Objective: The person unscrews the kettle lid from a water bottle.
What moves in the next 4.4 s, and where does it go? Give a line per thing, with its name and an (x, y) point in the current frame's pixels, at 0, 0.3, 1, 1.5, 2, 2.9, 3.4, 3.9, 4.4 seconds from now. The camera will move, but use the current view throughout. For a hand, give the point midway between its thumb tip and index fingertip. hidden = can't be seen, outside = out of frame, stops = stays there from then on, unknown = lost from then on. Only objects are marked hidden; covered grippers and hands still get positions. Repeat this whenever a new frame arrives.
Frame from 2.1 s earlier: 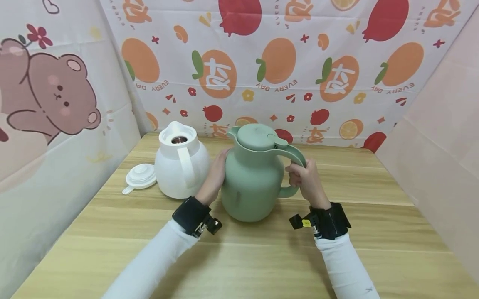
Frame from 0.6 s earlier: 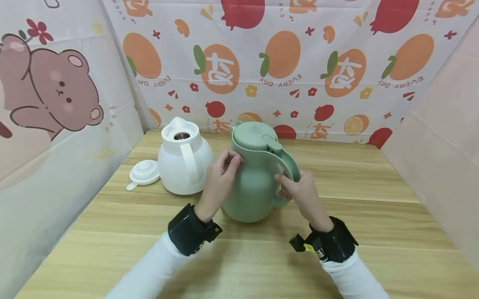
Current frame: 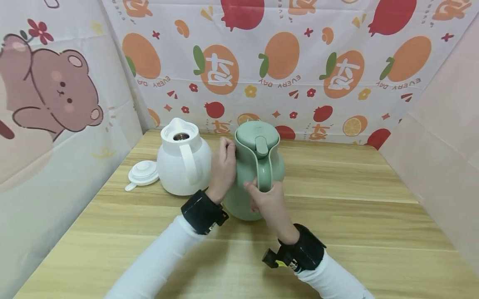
left hand: (221, 145) (221, 145) (220, 136) (259, 137) (261, 142) (267, 138) (265, 139) (263, 135) (264, 130)
right hand: (236, 190) (228, 188) (216, 184) (219, 185) (222, 191) (226, 189) stops

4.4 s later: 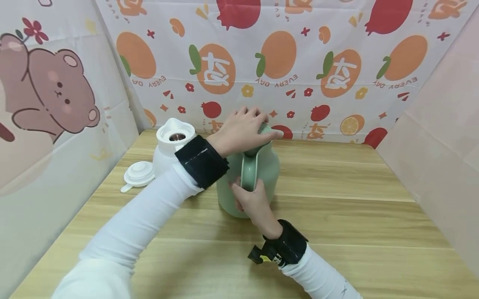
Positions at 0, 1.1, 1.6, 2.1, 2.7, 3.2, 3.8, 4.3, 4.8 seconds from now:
left hand: (261, 130) (249, 132) (245, 136) (248, 138) (248, 136) (242, 136) (246, 136) (241, 135) (246, 134)

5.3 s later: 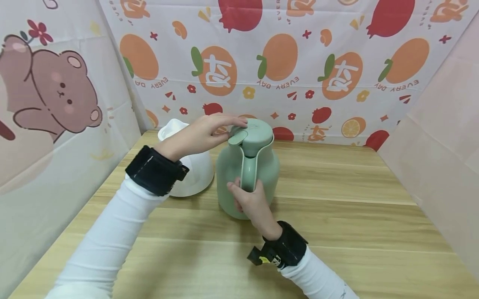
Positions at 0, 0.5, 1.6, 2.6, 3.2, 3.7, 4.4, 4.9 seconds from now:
green thermos kettle: (249, 175) (248, 175) (249, 174) (250, 175) (249, 175) (249, 175) (254, 171) (270, 171)
green kettle lid with grey stopper: (251, 134) (251, 133) (252, 133) (253, 132) (255, 124) (225, 110) (205, 137) (215, 153)
left hand: (226, 131) (233, 138) (243, 137) (264, 134) (262, 121) (209, 85) (179, 124) (186, 145)
right hand: (221, 189) (221, 190) (221, 189) (222, 190) (221, 191) (222, 190) (235, 187) (255, 186)

